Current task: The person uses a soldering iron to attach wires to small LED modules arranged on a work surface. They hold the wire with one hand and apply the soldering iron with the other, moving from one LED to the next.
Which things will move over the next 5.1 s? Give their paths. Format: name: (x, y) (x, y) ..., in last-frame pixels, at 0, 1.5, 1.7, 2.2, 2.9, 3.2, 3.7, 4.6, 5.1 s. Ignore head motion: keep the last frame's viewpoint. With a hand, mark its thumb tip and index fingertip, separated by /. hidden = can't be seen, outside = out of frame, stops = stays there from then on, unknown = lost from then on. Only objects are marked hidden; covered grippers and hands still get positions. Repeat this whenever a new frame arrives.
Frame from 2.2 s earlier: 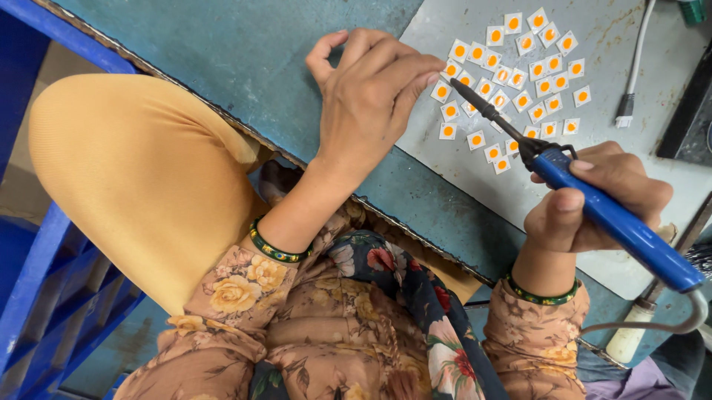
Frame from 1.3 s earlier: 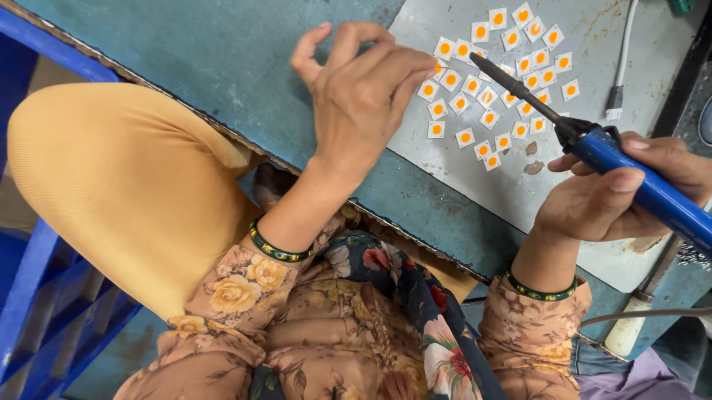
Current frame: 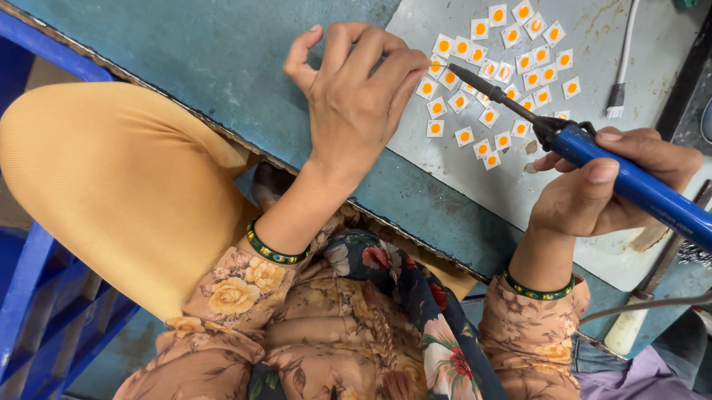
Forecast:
blue soldering iron: (581, 149) (593, 163) (590, 162) (602, 161) (587, 134) (576, 126) (567, 123) (590, 115) (603, 84)
thin solder wire: (438, 64) (448, 83) (447, 82) (443, 80) (430, 40) stops
left hand: (418, 70)/(420, 64) (428, 85)/(430, 80) (428, 86)/(430, 81) (430, 82)/(425, 78) (405, 41)/(408, 33) (406, 36)/(406, 28) (408, 41)/(408, 34) stops
right hand: (602, 167)/(625, 143) (632, 176)/(653, 154) (624, 177)/(645, 156) (637, 177)/(656, 156) (606, 159)/(637, 131) (588, 153)/(620, 124) (580, 145)/(605, 117) (624, 141)/(637, 113) (659, 100)/(640, 76)

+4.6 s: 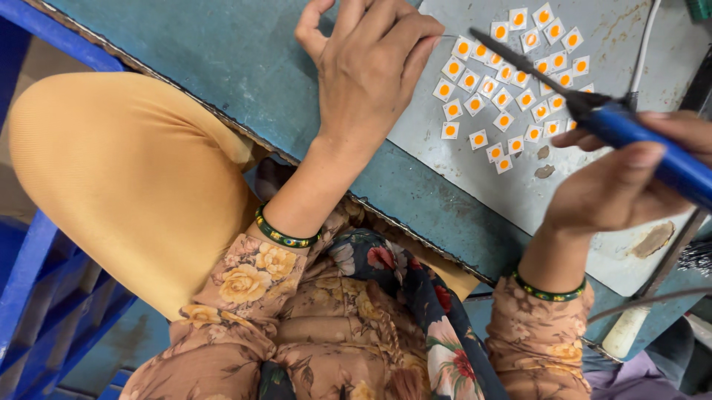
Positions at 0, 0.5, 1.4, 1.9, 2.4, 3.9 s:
blue soldering iron: (610, 122) (625, 92) (605, 97) (622, 108) (612, 113) (624, 107)
thin solder wire: (449, 36) (448, 37) (450, 37) (450, 34) (459, 52) (454, 42)
left hand: (429, 39)/(431, 31) (429, 40)/(431, 33) (430, 40)/(432, 32) (430, 38)/(430, 31) (435, 55)/(439, 50) (437, 46)/(437, 36)
right hand: (646, 151)/(659, 123) (683, 110)/(663, 85) (650, 114)/(644, 92) (659, 140)/(672, 101) (658, 129)/(661, 107) (662, 135)/(667, 101)

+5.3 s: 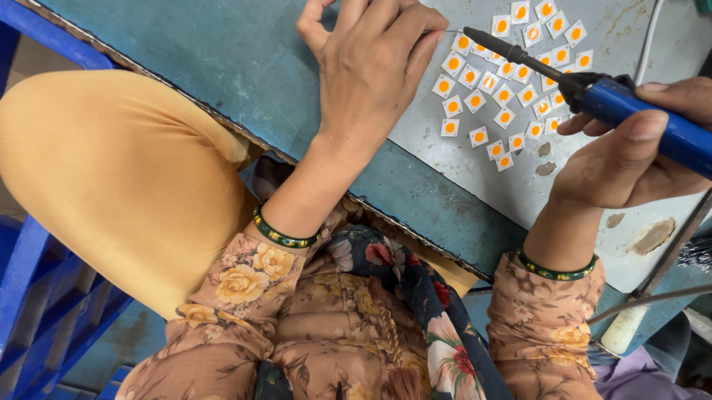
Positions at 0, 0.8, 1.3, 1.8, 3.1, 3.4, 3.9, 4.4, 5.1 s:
blue soldering iron: (606, 101) (635, 103) (614, 111) (614, 113) (647, 116) (644, 127) (680, 133) (643, 134) (629, 137)
thin solder wire: hidden (456, 27) (460, 45) hidden (479, 51) (472, 55) (460, 62) (486, 55) (486, 57)
right hand: (647, 123)/(655, 95) (686, 130)/(680, 97) (664, 129)/(666, 104) (661, 133)/(664, 104) (707, 135)/(690, 112) (701, 142)/outside outside (689, 139)/(690, 129) (678, 146)/(695, 134)

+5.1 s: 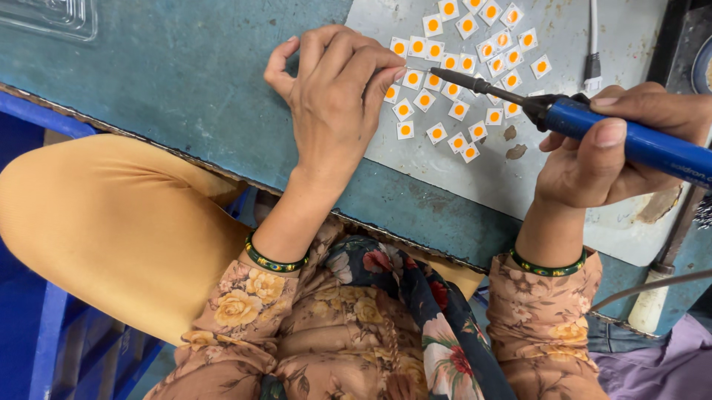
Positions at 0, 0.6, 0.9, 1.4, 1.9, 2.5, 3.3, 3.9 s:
blue soldering iron: (573, 119) (556, 134) (610, 131) (577, 120) (565, 121) (582, 129) (572, 134) (596, 132)
thin solder wire: (416, 69) (416, 68) (419, 70) (418, 69) (416, 71) (417, 81) (425, 88) (427, 85)
left hand: (400, 67)/(391, 66) (402, 65)/(391, 65) (404, 71)/(395, 71) (401, 71)/(394, 72) (402, 72)/(394, 73) (405, 81)/(398, 82) (416, 87)/(407, 86) (416, 85)/(405, 83)
right hand: (615, 123)/(639, 105) (586, 147)/(621, 122) (659, 148)/(686, 129) (620, 125)/(654, 104) (602, 130)/(638, 113) (625, 132)/(645, 117) (613, 139)/(628, 119) (646, 140)/(649, 120)

